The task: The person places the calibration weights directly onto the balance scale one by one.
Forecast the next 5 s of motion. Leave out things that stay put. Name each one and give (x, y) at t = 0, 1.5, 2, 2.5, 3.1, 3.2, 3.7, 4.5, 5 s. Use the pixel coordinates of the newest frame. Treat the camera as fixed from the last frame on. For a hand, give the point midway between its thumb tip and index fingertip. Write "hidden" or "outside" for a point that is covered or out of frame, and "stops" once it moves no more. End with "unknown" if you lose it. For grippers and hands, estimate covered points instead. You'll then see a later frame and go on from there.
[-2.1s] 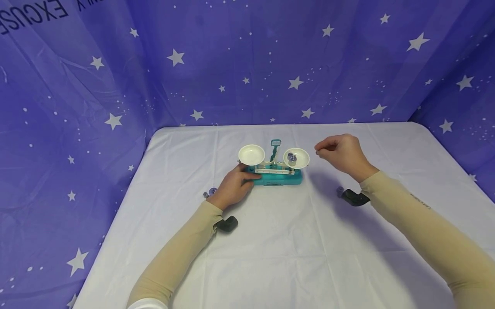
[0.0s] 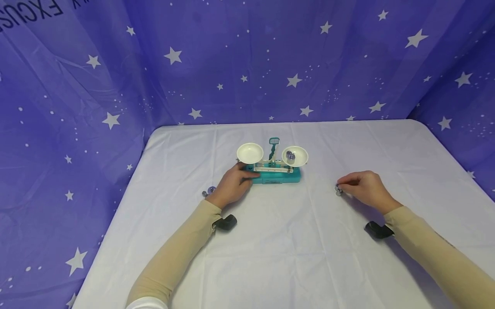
small metal calibration weight: (338, 187) (335, 186) (333, 180) (331, 172) (324, 160) (323, 158) (309, 150) (294, 149) (292, 150)
right hand: (341, 186) (337, 180) (335, 174) (332, 169) (324, 156) (322, 154) (310, 146) (295, 146) (293, 147)

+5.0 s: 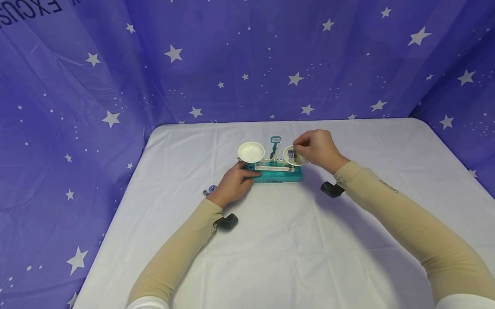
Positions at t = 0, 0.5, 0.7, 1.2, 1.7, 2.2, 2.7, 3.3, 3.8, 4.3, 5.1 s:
right hand: (294, 146) (293, 147) (293, 147) (294, 149) (303, 146) (334, 154) (347, 174) (344, 186) (343, 190) (342, 192) (337, 190)

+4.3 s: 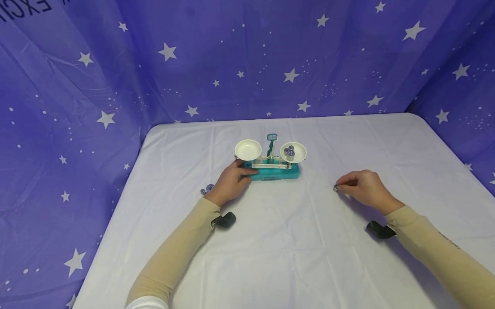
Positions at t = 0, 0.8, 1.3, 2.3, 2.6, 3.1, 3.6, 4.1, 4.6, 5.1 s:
small metal calibration weight: (336, 188) (332, 187) (330, 186) (329, 177) (327, 171) (318, 158) (303, 150) (297, 152) stops
right hand: (339, 188) (334, 186) (332, 185) (330, 177) (328, 170) (318, 157) (304, 149) (299, 151) stops

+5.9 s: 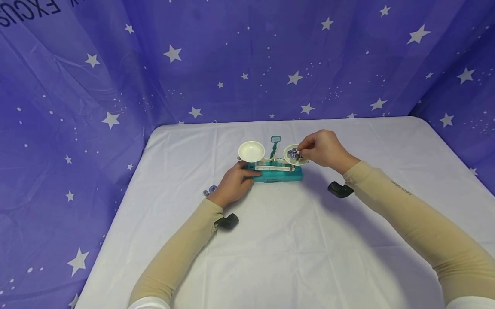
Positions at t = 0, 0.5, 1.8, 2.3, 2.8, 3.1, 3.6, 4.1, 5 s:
right hand: (300, 152) (305, 148) (321, 161) (309, 170) (302, 174) (298, 177) (295, 179) stops

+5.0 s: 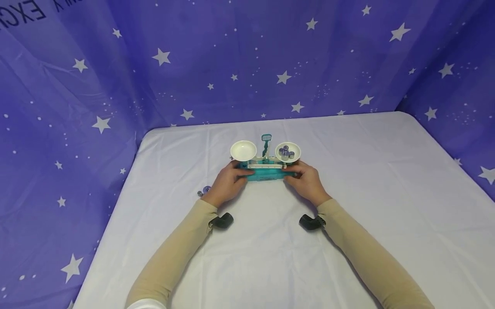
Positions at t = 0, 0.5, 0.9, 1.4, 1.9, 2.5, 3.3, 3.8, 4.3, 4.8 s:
left hand: (248, 175) (248, 176) (247, 176) (242, 179) (212, 172) (193, 185) (195, 192) (195, 192) (189, 189) (189, 188)

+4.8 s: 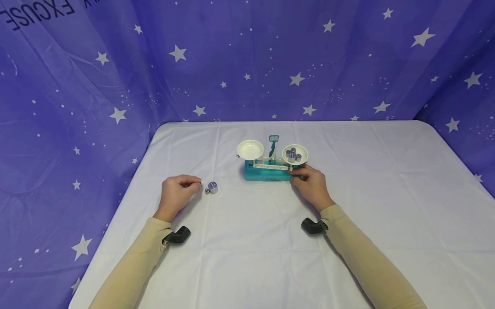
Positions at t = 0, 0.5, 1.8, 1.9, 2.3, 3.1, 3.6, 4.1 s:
tiny metal calibration weight: (201, 183) (200, 175) (243, 143) (246, 143) (256, 144) (261, 146) (260, 149) (257, 150)
left hand: (196, 183) (196, 174) (240, 142) (242, 142) (253, 143) (258, 145) (258, 148) (251, 145)

